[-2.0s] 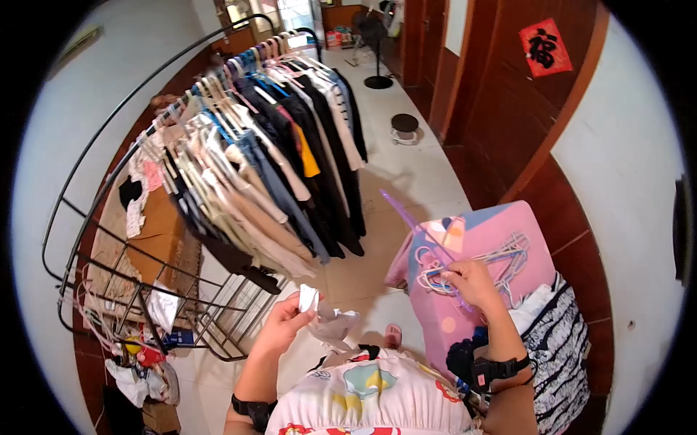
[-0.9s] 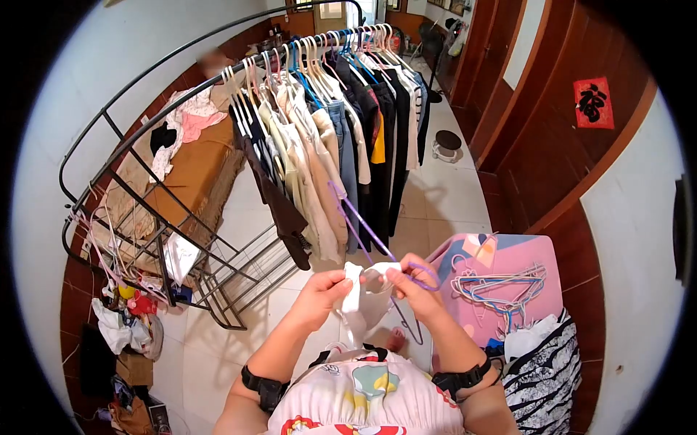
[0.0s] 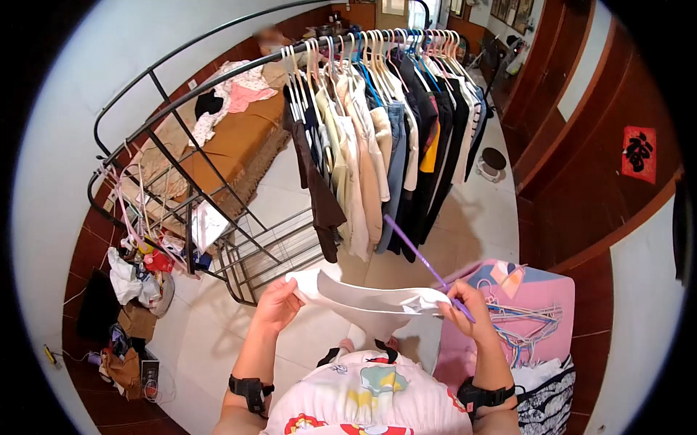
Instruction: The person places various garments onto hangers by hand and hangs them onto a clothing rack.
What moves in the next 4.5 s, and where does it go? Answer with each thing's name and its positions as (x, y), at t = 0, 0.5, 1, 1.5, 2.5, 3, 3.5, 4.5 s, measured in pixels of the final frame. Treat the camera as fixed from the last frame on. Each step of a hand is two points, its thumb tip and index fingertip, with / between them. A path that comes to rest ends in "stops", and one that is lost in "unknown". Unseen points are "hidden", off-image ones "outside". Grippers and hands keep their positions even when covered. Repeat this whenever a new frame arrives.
white tank top: (372, 307) (345, 299) (382, 310) (410, 311) (356, 304) (329, 297) (326, 300) (389, 357)
purple hanger: (433, 272) (435, 307) (391, 279) (422, 273) (326, 276) (304, 267) (308, 266) (394, 335)
left hand: (296, 275)/(309, 269) (341, 266)/(347, 250) (392, 285)/(391, 272) (411, 269)/(407, 265) (297, 276)/(298, 272) (278, 269)/(280, 262) (278, 252)/(281, 248) (339, 323)/(332, 318)
right hand: (441, 305)/(451, 303) (452, 314)/(445, 306) (399, 283)/(404, 271) (416, 304)/(424, 293) (414, 277)/(426, 267) (404, 262)/(413, 244) (388, 278)/(390, 268) (448, 347)/(453, 342)

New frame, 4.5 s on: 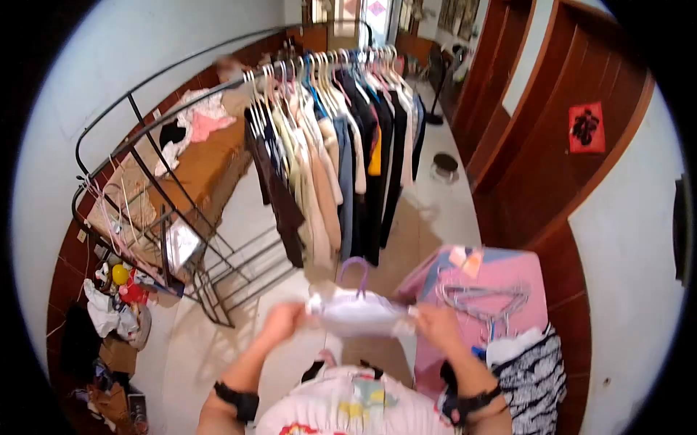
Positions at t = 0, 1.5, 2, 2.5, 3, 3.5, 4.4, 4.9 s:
white tank top: (357, 318) (354, 268) (341, 298) (317, 301) (307, 272) (300, 216) (300, 215) (278, 179)
purple hanger: (357, 296) (318, 200) (281, 230) (257, 232) (231, 170) (226, 110) (228, 101) (230, 97)
left hand: (306, 293)/(299, 290) (258, 196)/(260, 193) (244, 216)/(245, 212) (243, 224)/(235, 205) (233, 164)/(232, 153) (230, 105)/(230, 98) (245, 114)/(237, 96) (247, 126)/(249, 115)
right hand: (411, 300)/(415, 296) (398, 242)/(401, 238) (348, 305)/(349, 304) (308, 302)/(304, 291) (266, 226)/(266, 214) (239, 143)/(240, 139) (244, 135)/(248, 131) (247, 141)/(252, 134)

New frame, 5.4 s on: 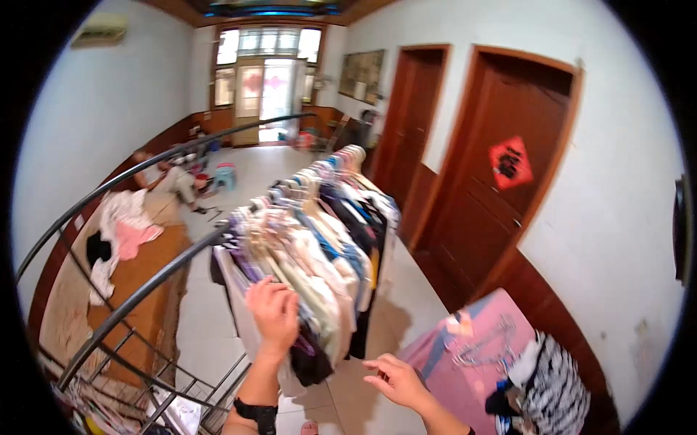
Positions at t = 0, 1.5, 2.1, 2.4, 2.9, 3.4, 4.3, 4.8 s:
black-and-white patterned pants: (555, 386) (555, 386) (559, 389) (564, 395) (576, 387) (578, 385) (578, 371) (577, 366)
left hand: (281, 293)/(277, 291) (511, 410)/(530, 407) (517, 405)/(529, 401) (529, 407)/(534, 405) (533, 409)/(545, 406) (528, 408)/(539, 401) (534, 392)/(544, 384) (543, 413)/(546, 402)
right hand: (367, 374)/(366, 359) outside outside outside outside outside/(559, 425) (557, 408)/(567, 389) (569, 382)/(571, 370)

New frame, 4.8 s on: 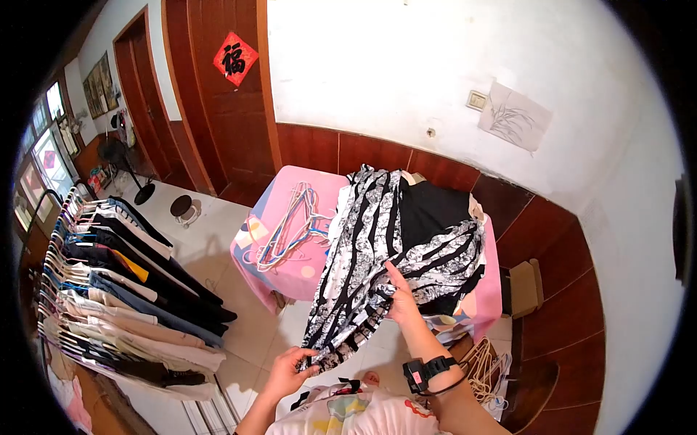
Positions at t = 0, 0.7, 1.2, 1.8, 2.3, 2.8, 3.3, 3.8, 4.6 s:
black-and-white patterned pants: (370, 266) (280, 324) (223, 312) (208, 304) (185, 372) (237, 292) (237, 244) (253, 231) (279, 256)
white hanger: hidden hidden hidden hidden hidden hidden (283, 224) (289, 229) (264, 196)
left hand: (319, 367)/(315, 352) (170, 349)/(164, 332) (135, 314)/(132, 292) (124, 308)/(126, 301) (138, 369)/(145, 347) (224, 324)/(234, 294) (221, 287)/(224, 275) (244, 271)/(248, 253) (269, 240)/(273, 224)
right hand: (380, 286)/(384, 260) (318, 321)/(291, 283) (289, 240)/(269, 227) (269, 230)/(252, 222) (223, 324)/(207, 318) (241, 254)/(229, 248) (289, 228)/(293, 231) (299, 228)/(300, 231) (273, 217)/(272, 217)

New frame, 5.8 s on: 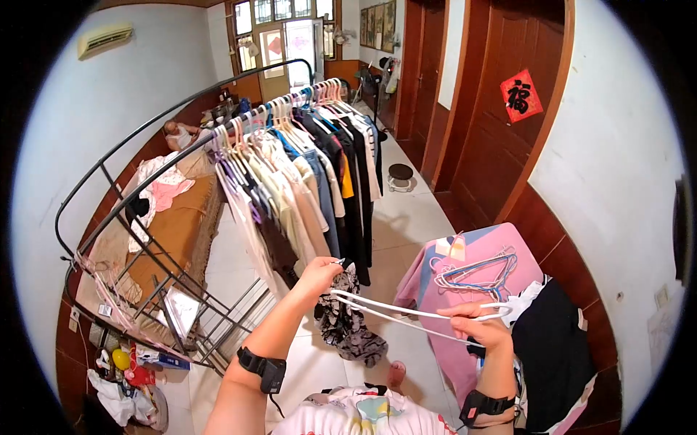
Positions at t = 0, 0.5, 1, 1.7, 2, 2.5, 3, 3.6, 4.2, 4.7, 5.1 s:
black-and-white patterned pants: (346, 321) (310, 324) (338, 335) (362, 322) (357, 326) (362, 329) (370, 334) (391, 317) (382, 364) (351, 382) (323, 374)
white hanger: (419, 318) (387, 321) (410, 302) (428, 281) (376, 290) (384, 298) (377, 305) (396, 327) (402, 335) (386, 358) (339, 373)
left hand: (341, 264)/(346, 270) (309, 290)/(311, 287) (365, 301)/(366, 288) (379, 283)/(363, 281) (330, 301)/(326, 293) (329, 309)/(326, 300) (314, 301)/(311, 288) (345, 355)/(351, 341) (337, 350)/(335, 327) (332, 375)/(319, 350) (294, 373)/(284, 354)
right hand: (448, 321)/(437, 311) (398, 317)/(387, 308) (418, 294)/(418, 283) (413, 321)/(411, 310) (448, 318)/(449, 313) (449, 309)/(452, 300) (443, 316)/(443, 309) (455, 337)/(451, 316) (472, 363)/(466, 349) (450, 380)/(431, 376) (425, 400)/(401, 392)

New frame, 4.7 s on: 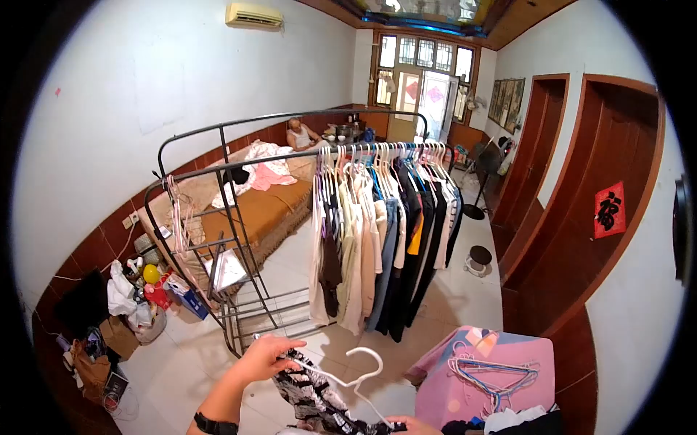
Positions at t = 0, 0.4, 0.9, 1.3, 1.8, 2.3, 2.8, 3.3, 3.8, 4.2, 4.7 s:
black-and-white patterned pants: (321, 402) (308, 384) (298, 367) (308, 332) (306, 272) (324, 254) (332, 246) (325, 273) stops
white hanger: (348, 386) (307, 373) (258, 320) (274, 258) (294, 192) (312, 178) (315, 183) (320, 190) (320, 190) hidden hidden
left hand: (299, 370)/(303, 347) (276, 355)/(279, 337) (235, 320)/(231, 298) (252, 335)/(258, 325) (285, 251)/(287, 218) (313, 235)/(300, 201) (311, 241)/(304, 212) (305, 279)/(311, 270) (311, 306)/(303, 302) (336, 366)/(335, 367) (385, 434)/(383, 432)
right hand: outside/(378, 428) outside/(341, 419) (272, 373)/(272, 360) (279, 310)/(284, 299) (293, 225)/(293, 219) (305, 202)/(306, 197) (306, 210)/(312, 203) (317, 275)/(321, 270) (331, 327)/(335, 325) (368, 413)/(373, 407) outside

